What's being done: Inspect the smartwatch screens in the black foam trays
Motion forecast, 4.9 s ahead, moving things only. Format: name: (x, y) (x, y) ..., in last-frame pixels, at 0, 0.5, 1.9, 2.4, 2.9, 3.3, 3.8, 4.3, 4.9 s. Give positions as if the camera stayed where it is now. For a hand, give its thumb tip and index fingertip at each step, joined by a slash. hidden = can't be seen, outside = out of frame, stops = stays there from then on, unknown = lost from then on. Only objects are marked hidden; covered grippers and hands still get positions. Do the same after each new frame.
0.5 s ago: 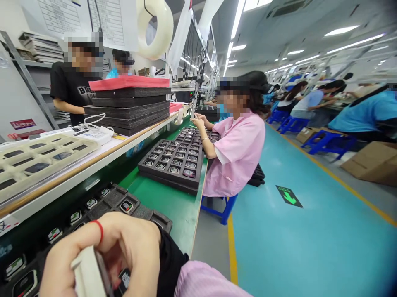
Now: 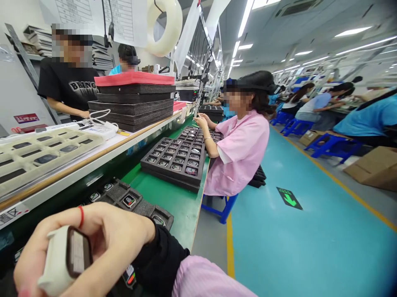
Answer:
white square smartwatch: hidden outside outside outside outside hidden hidden outside (10, 243)
white square smartwatch: hidden (58, 202) (37, 225) (30, 224) (28, 229) (32, 220) (27, 218) (27, 221) (40, 217)

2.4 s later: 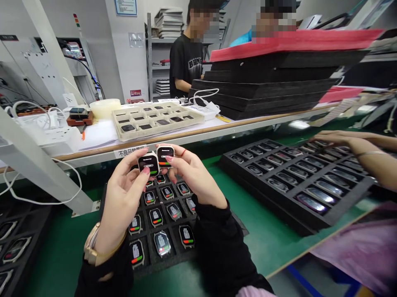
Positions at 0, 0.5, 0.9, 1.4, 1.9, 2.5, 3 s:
white square smartwatch: (148, 164) (136, 163) (150, 200) (110, 169) (145, 166) (151, 160) (152, 162)
left hand: (150, 168)/(148, 151) (143, 166)/(134, 149) (169, 222)/(153, 169) (127, 175)/(104, 147) (154, 174)/(143, 148) (154, 164)/(141, 145) (156, 166)/(149, 152)
right hand: (163, 158)/(155, 150) (160, 159)/(154, 150) (171, 149)/(160, 138) (169, 146)/(157, 136) (169, 143)/(154, 142) (161, 150)/(155, 148) (154, 160)/(157, 150)

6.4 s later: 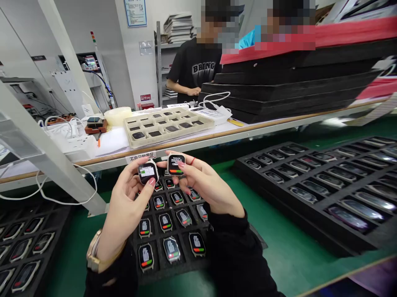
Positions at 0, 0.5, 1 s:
left hand: (156, 178)/(148, 159) (150, 172)/(151, 161) (154, 175)/(153, 160)
right hand: (173, 163)/(163, 154) (171, 168)/(162, 163) (170, 168)/(161, 162)

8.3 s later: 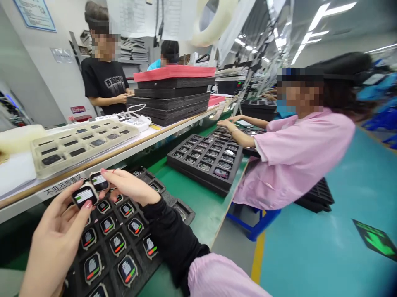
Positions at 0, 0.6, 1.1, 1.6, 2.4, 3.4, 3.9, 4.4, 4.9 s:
white square smartwatch: (84, 196) (78, 203) (73, 199) (68, 199) (61, 203) (65, 204) (62, 206) (46, 216) (47, 238)
white square smartwatch: (99, 181) (102, 185) (100, 184) (98, 186) (101, 185) (101, 186) (100, 187) (100, 188) (128, 187)
left hand: (94, 201)/(82, 182) (82, 201)/(84, 185) (83, 202)/(79, 185) (82, 202)/(72, 185) (80, 206)/(63, 187) (77, 205)/(68, 188) (76, 206)/(66, 189) (69, 220)/(49, 199) (61, 239)/(50, 226)
right hand: (94, 173)/(90, 185) (83, 195)/(94, 190) (93, 178)/(95, 186) (91, 182)/(91, 187) (94, 180)/(87, 186) (92, 191)/(83, 187) (92, 193)/(81, 189) (91, 202)/(84, 188) (125, 196)/(123, 184)

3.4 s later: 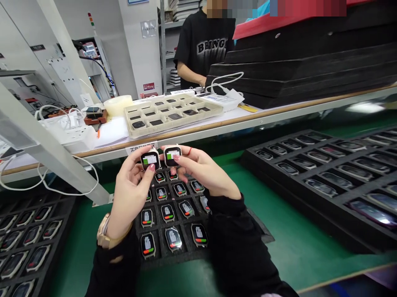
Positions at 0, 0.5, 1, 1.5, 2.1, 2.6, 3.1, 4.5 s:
white square smartwatch: (150, 161) (148, 162) (135, 164) (123, 178) (142, 181) (150, 182) stops
white square smartwatch: (172, 156) (171, 157) (171, 157) (186, 165) (187, 170) (188, 171) (188, 171) hidden
white square smartwatch: hidden hidden hidden hidden (195, 159) (194, 157) (199, 155) (163, 164)
left hand: (156, 165)/(150, 148) (155, 165)/(148, 148) (148, 174)/(135, 152) (130, 183)/(124, 171) (147, 191)/(145, 178) (152, 191)/(151, 178) (144, 161)/(142, 166) (137, 172)/(134, 159)
right hand: (170, 158)/(159, 151) (169, 159)/(158, 153) (166, 167)/(159, 152) (183, 173)/(182, 161) (186, 177)/(183, 170) (193, 156)/(189, 156) (192, 157)/(194, 154) (157, 160)/(153, 157)

